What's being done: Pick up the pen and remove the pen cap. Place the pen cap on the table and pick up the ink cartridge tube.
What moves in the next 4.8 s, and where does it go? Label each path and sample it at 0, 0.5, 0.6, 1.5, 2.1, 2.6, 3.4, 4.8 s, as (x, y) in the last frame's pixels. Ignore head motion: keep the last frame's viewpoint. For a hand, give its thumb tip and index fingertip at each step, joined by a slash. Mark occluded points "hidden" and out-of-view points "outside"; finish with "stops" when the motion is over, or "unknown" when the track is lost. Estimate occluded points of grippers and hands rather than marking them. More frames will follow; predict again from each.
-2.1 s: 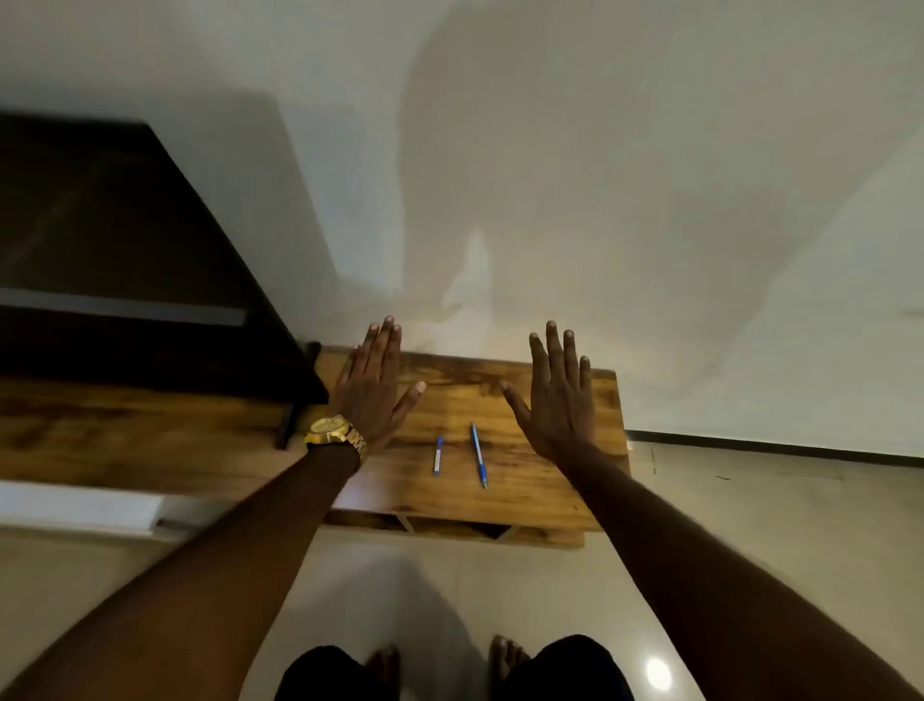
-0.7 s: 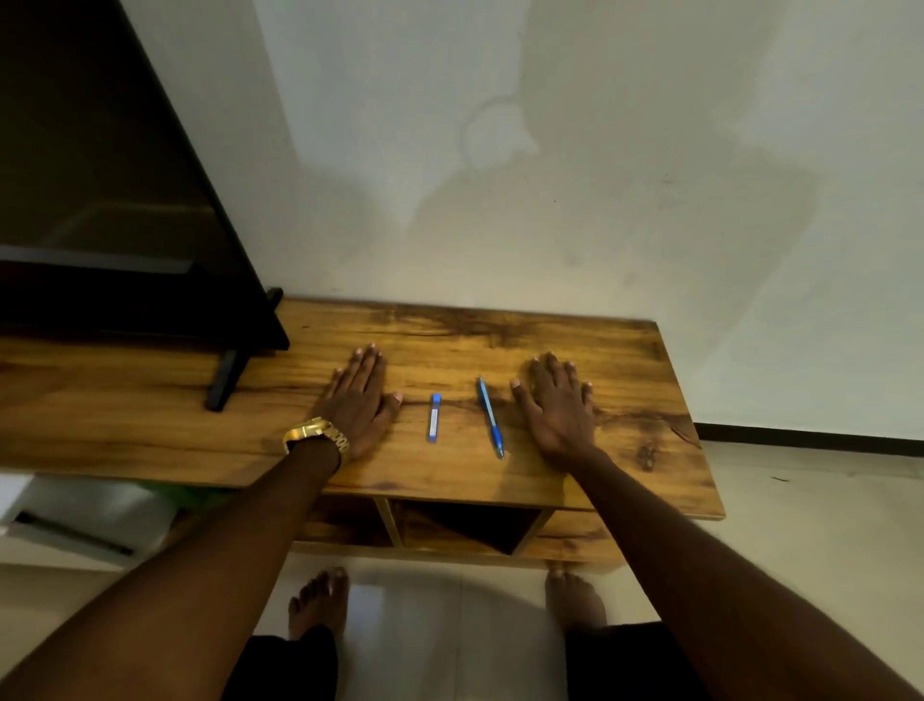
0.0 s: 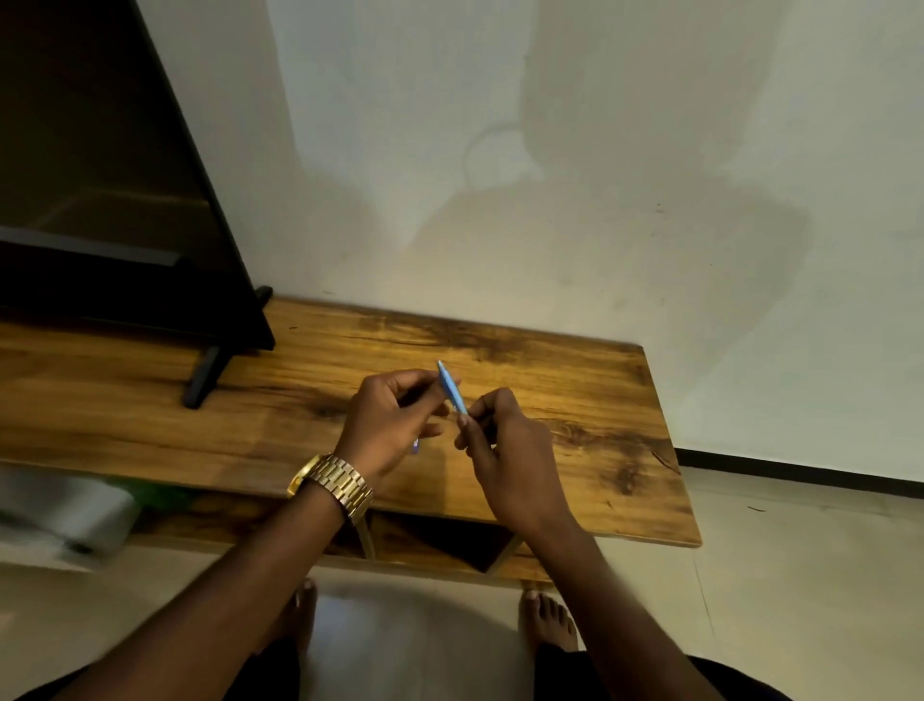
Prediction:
blue mechanical pen: (461, 406) (462, 419) (472, 415) (475, 415) (469, 415) (495, 406) (490, 417) (493, 444)
translucent refill tube: (416, 445) (416, 445) (416, 445) (416, 445) (416, 445) (416, 445) (416, 445) (478, 402)
small blue tube cap: (421, 409) (421, 409) (421, 409) (421, 409) (421, 409) (421, 409) (421, 409) (484, 371)
small gray pen cap: (440, 364) (430, 371) hidden hidden hidden (382, 433) hidden hidden
tiny white eraser plug: hidden (438, 382) (455, 378) (461, 365) hidden hidden hidden hidden
left hand: (446, 384)/(454, 376) (425, 364)/(421, 359) (409, 365)/(403, 361) (440, 369)/(441, 362) (396, 363)/(392, 361) (372, 420)/(363, 420) (401, 428)/(396, 427) (460, 408)/(443, 401)
right hand: (466, 416)/(471, 416) (468, 425)/(471, 425) (482, 419)/(484, 422) (479, 413)/(481, 417) (474, 416)/(476, 419) (500, 404)/(499, 409) (492, 422)/(498, 428) (481, 384)/(466, 395)

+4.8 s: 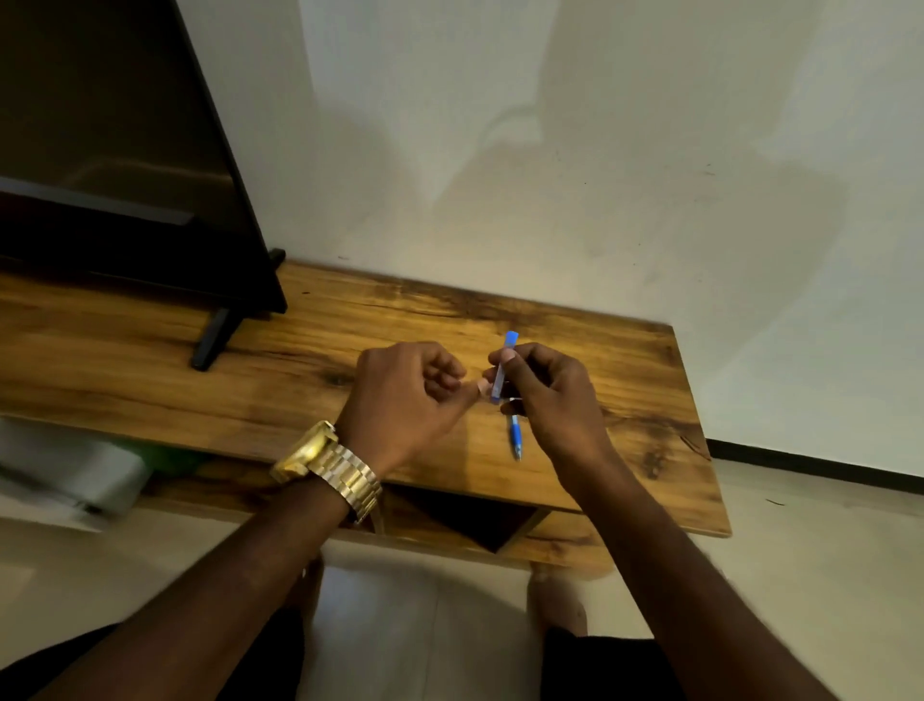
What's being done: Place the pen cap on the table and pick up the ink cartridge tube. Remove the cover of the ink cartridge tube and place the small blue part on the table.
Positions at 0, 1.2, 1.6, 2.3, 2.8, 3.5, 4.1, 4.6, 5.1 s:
translucent refill tube: (501, 373) (542, 370) (524, 361) (472, 378) (492, 353) (534, 400) hidden hidden hidden
small blue tube cap: (511, 338) (442, 423) stops
left hand: (483, 377)/(464, 370) (437, 413)/(430, 411) (399, 315)/(462, 342) (386, 341)/(490, 346) (382, 339)/(488, 342) (329, 327)/(447, 325) (364, 326)/(472, 345) (398, 328)/(491, 355) (478, 377)/(476, 375)
right hand: (506, 353)/(489, 364) (555, 350)/(533, 354) (519, 363)/(503, 348) (478, 380)/(492, 350) (507, 340)/(526, 313) (541, 410)/(542, 419) (460, 403)/(446, 383) (471, 405)/(469, 394) (481, 374)/(484, 386)

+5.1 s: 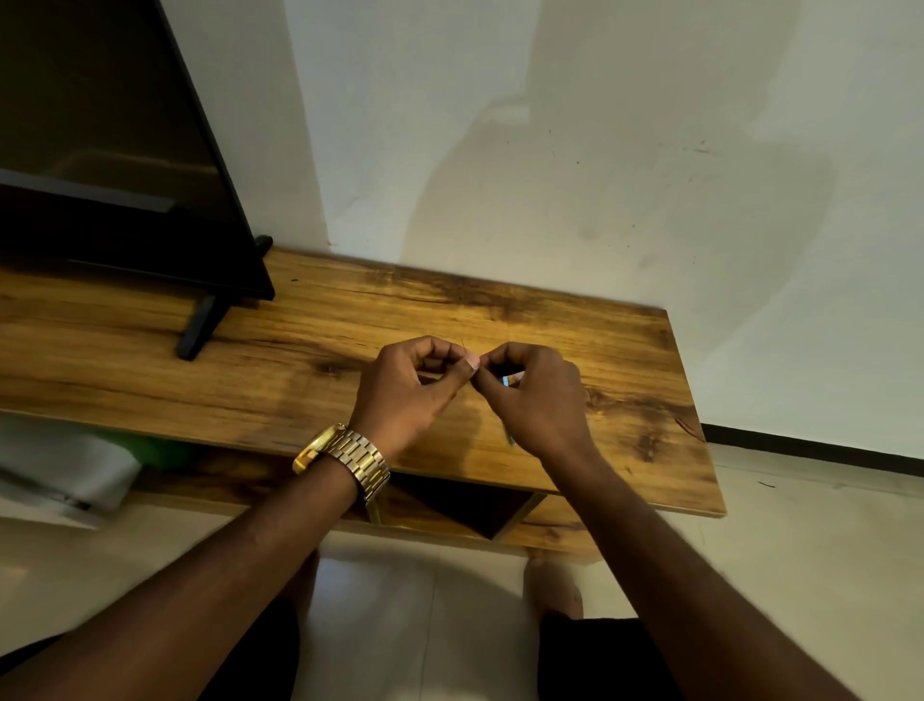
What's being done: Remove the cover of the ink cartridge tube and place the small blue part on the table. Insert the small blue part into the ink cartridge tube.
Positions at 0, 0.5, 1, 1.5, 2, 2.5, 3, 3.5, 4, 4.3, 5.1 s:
blue mechanical pen: (507, 384) (507, 384) (480, 359) (485, 374) (481, 375) (480, 375) (480, 379) (476, 381) (538, 326) (533, 334) (464, 362)
left hand: (471, 361)/(469, 359) (424, 314)/(424, 319) (403, 304)/(409, 309) (431, 304)/(435, 306) (430, 306)/(432, 307) (433, 311)/(435, 311) (450, 326)/(446, 325) (464, 337)/(460, 322) (417, 390)/(423, 376) (442, 402)/(445, 386) (423, 304)/(421, 287)
right hand: (474, 358)/(478, 370) (511, 390)/(520, 381) (481, 373)/(483, 365) (488, 390)/(493, 377) (488, 391)/(489, 377) (487, 391)/(488, 377) (483, 389)/(487, 375) (478, 387)/(484, 373) (535, 338)/(542, 329) (530, 341)/(539, 333) (468, 380)/(472, 364)

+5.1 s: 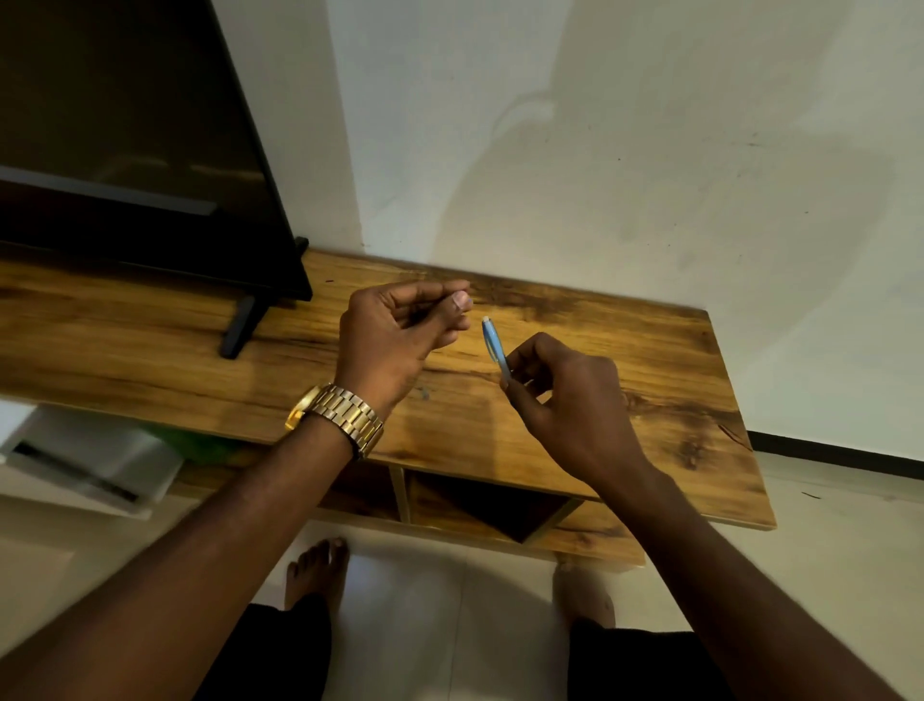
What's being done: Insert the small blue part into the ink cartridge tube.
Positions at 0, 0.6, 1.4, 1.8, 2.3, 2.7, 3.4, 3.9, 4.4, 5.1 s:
blue mechanical pen: (502, 364) (516, 361) (545, 344) (543, 345) (516, 357) (515, 362) (520, 362) (523, 364) (521, 365) (556, 345)
tiny white eraser plug: hidden hidden (407, 379) (410, 380) (443, 353) (477, 324) (481, 324) (473, 353) (493, 330) (523, 293)
left hand: (462, 305)/(459, 289) (463, 397)/(464, 389) (403, 371)/(405, 358) (413, 368)/(409, 366) (471, 321)/(469, 313) (467, 330)/(469, 317) (469, 330)/(472, 318) (468, 355)/(471, 343) (469, 333)/(471, 312) (444, 373)/(446, 366)
right hand: (505, 382)/(510, 367) (517, 376)/(522, 362) (547, 362)/(555, 346) (544, 364)/(550, 348) (524, 374)/(522, 358) (525, 376)/(518, 360) (531, 368)/(523, 354) (543, 368)/(528, 358) (537, 364)/(527, 360) (568, 349)/(560, 344)

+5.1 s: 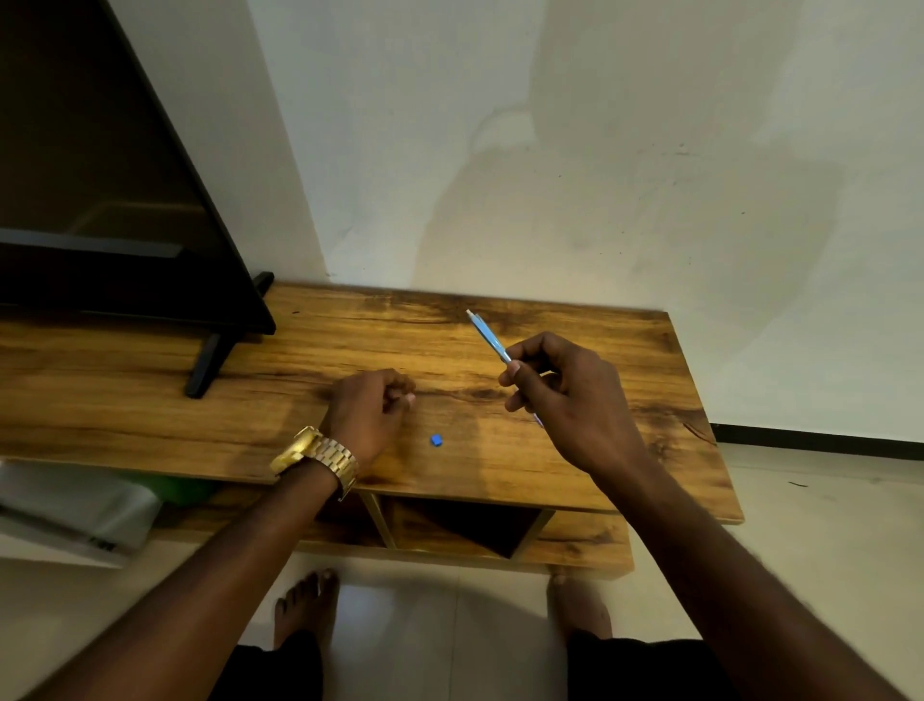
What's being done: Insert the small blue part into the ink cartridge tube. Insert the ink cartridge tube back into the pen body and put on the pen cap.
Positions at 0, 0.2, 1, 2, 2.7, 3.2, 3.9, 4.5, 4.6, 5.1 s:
blue mechanical pen: (505, 360) (489, 361) (469, 370) (478, 377) (468, 413) (472, 420) stops
translucent refill tube: (521, 402) (521, 402) (521, 402) (521, 402) (521, 402) (521, 402) (523, 399) (483, 350) (482, 349) (480, 358)
small blue tube cap: (436, 439) (436, 439) (436, 439) (436, 439) (436, 439) hidden hidden (429, 331) (438, 337) (450, 349)
small gray pen cap: hidden hidden (425, 329) (445, 351) (462, 369) (463, 378) stops
left hand: (407, 394)/(410, 387) (411, 329)/(416, 318) (415, 327)/(423, 321) (435, 354)/(442, 341) (426, 441)/(427, 421) (429, 426)/(425, 423) (418, 356)/(414, 354) (419, 336)/(425, 334) (426, 341)/(432, 339) (438, 348)/(443, 348)
right hand: (517, 362)/(510, 358) (504, 367)/(498, 361) (483, 376)/(480, 369) (492, 382)/(488, 378) (469, 408)/(475, 408) (503, 350)/(506, 358) (519, 393)/(539, 404) (488, 347)/(488, 344) (486, 350)/(487, 347) (487, 356)/(488, 354)

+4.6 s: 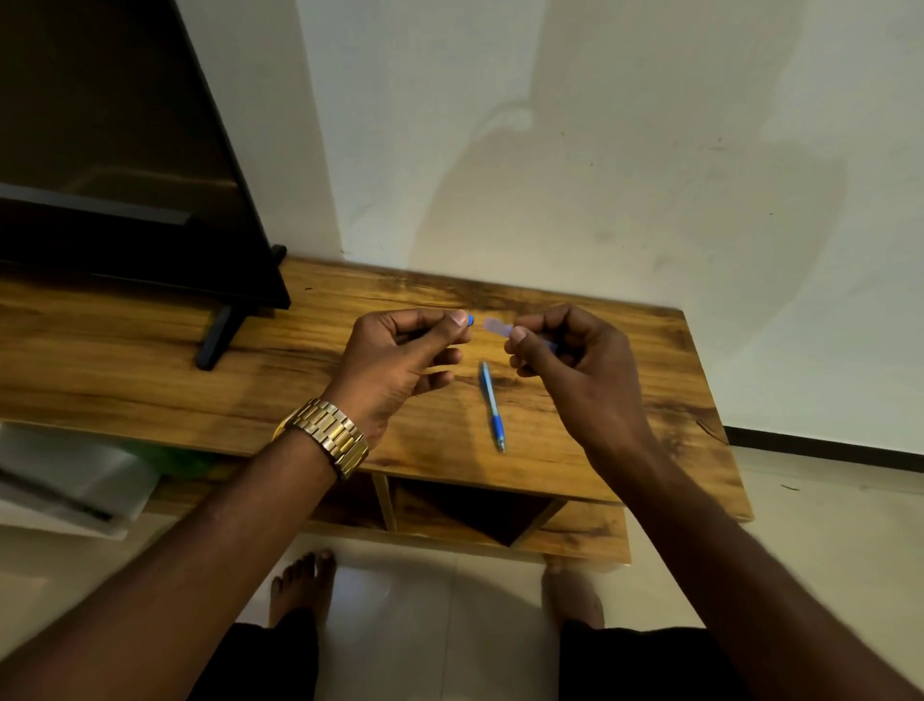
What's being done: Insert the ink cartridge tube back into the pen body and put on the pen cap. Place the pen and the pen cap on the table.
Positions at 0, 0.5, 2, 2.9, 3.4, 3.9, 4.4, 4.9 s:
blue mechanical pen: (492, 406) (492, 406) (492, 406) (492, 406) (493, 405) (467, 374) (434, 349) (406, 339)
translucent refill tube: (515, 334) (512, 343) (508, 358) (527, 407) hidden hidden hidden (525, 408)
small blue tube cap: (468, 319) (481, 333) (482, 346) (525, 384) hidden hidden hidden (523, 382)
small gray pen cap: (484, 364) (484, 364) (484, 364) (484, 364) (483, 362) (447, 324) (396, 297) (343, 306)
left hand: (457, 322)/(461, 321) (469, 330)/(473, 331) (472, 341)/(475, 347) (438, 417)/(421, 371) (437, 411)/(425, 377) (429, 328)/(439, 349) (378, 276)/(418, 315) (341, 280)/(363, 326)
right hand: (519, 335)/(518, 332) (519, 342)/(518, 340) (509, 359)/(511, 359) (519, 396)/(532, 399) (494, 397)/(508, 402) (475, 395)/(484, 398) (469, 365)/(491, 365) (521, 392)/(525, 400)

